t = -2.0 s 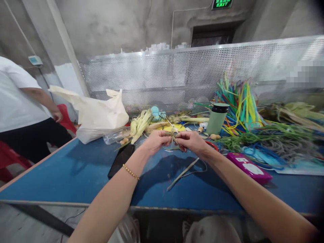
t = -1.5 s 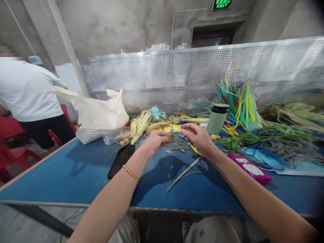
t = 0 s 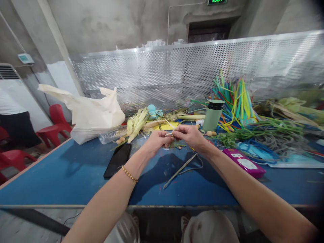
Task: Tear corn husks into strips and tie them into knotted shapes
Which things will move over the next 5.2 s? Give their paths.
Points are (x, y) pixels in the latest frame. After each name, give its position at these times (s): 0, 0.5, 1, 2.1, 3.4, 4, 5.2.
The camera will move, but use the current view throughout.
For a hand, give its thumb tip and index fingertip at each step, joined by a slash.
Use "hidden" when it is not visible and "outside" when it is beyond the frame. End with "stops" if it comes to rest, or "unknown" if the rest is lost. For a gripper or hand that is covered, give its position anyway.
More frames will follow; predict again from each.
left hand: (176, 140)/(170, 142) (173, 133)/(169, 135) (172, 137)/(170, 133) (172, 133)/(167, 137) (172, 130)/(170, 135) (169, 130)/(165, 133) (177, 146)/(174, 145)
right hand: (171, 133)/(176, 138) (173, 126)/(174, 137) (171, 132)/(174, 139) (169, 138)/(173, 142) (169, 135)/(171, 138) (173, 129)/(175, 136) (172, 133)/(172, 133)

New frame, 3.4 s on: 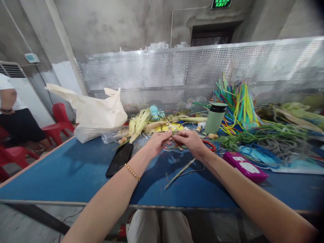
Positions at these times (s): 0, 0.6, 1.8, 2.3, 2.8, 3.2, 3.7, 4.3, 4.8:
small knotted corn husk figure: (172, 138) (170, 136) (174, 138) (175, 142) (171, 142) (168, 142) (164, 141) stops
scissors with yellow and red handles: (208, 144) (208, 144) (208, 144) (208, 144) (192, 143) (195, 142) (193, 135) (187, 141) (187, 141)
left hand: (174, 131)/(172, 136) (171, 132)/(167, 134) (178, 148)/(175, 146) (181, 139)/(175, 146) (173, 136)/(174, 139) (171, 135)/(172, 136) (169, 135)/(171, 134) (169, 136)/(169, 133) (168, 136)/(169, 136)
right hand: (171, 136)/(173, 140) (175, 130)/(177, 137) (174, 134)/(174, 135) (176, 136)/(177, 137) (191, 142)/(194, 141) (195, 142)/(194, 138) (184, 137)/(186, 135) (178, 145)/(179, 142) (178, 144)/(180, 142)

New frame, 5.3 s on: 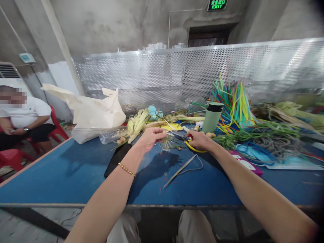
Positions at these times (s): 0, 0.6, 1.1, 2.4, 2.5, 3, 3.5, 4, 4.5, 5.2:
scissors with yellow and red handles: (188, 140) (188, 142) (189, 134) (188, 138) (187, 134) (189, 142) hidden hidden hidden (202, 143)
right hand: (191, 143)/(187, 136) (189, 140)/(188, 139) (188, 138)/(186, 132) (181, 141)/(179, 138) (181, 136)/(182, 136) (188, 138)/(188, 136) (172, 135)/(174, 138) (170, 137)/(174, 140) (172, 138)/(173, 140) (167, 139)/(169, 140)

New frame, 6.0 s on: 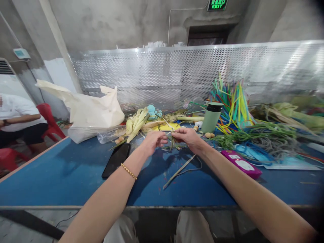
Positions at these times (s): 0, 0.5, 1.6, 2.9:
left hand: (169, 133)/(168, 136) (169, 134)/(164, 136) (170, 141)/(169, 138) (169, 136)/(167, 137)
right hand: (170, 135)/(173, 138) (172, 133)/(175, 136) (182, 128)/(187, 131) (170, 132)/(170, 136)

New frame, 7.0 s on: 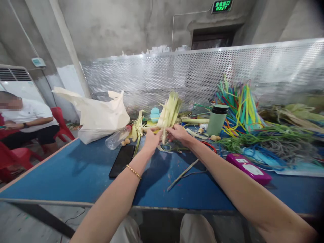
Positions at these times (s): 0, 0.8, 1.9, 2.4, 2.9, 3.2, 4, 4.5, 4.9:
bunch of pale green corn husks: (169, 115) (155, 119) (150, 124) (143, 124) stops
broad green-tipped corn husk leaf: hidden (172, 118) (181, 117) (163, 127) (162, 140) (158, 145) stops
narrow pale corn husk strip: (194, 134) (194, 134) (194, 134) (194, 134) (191, 132) (176, 126) (176, 130) (171, 119) (159, 133)
left hand: (164, 131)/(158, 129) (165, 131)/(162, 128) (157, 132)/(154, 131) (167, 130)/(167, 133) (163, 140)/(158, 137) (165, 134)/(163, 129) (168, 140)/(167, 143) (173, 140)/(169, 141) (165, 132)/(162, 133)
right hand: (163, 131)/(164, 132) (163, 130)/(163, 132) (175, 124)/(176, 128) (161, 134)/(163, 136) (193, 133)/(194, 134) (177, 128)/(180, 130) (186, 114)/(186, 110) (197, 116)/(198, 114) (159, 133)/(162, 134)

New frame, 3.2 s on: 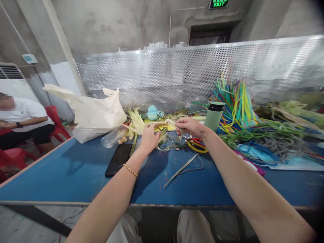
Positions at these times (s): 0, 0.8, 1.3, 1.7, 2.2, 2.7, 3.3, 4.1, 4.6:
narrow pale corn husk strip: (172, 124) (172, 127) (168, 116) (155, 131) (156, 130) (154, 130) (156, 128) (150, 123) (157, 118)
left hand: (161, 132)/(160, 127) (164, 138)/(164, 140) (170, 137)/(166, 139) (162, 130)/(159, 131) (155, 124)/(154, 128) (145, 123)/(147, 125) (139, 123)/(138, 123) (157, 130)/(156, 130) (161, 129)/(158, 133)
right hand: (173, 126)/(177, 128) (183, 111)/(182, 107) (194, 113)/(195, 111) (156, 130)/(158, 132) (157, 134)/(159, 137) (160, 136)/(163, 139) (170, 134)/(174, 135) (157, 132)/(160, 135) (160, 134)/(161, 135)

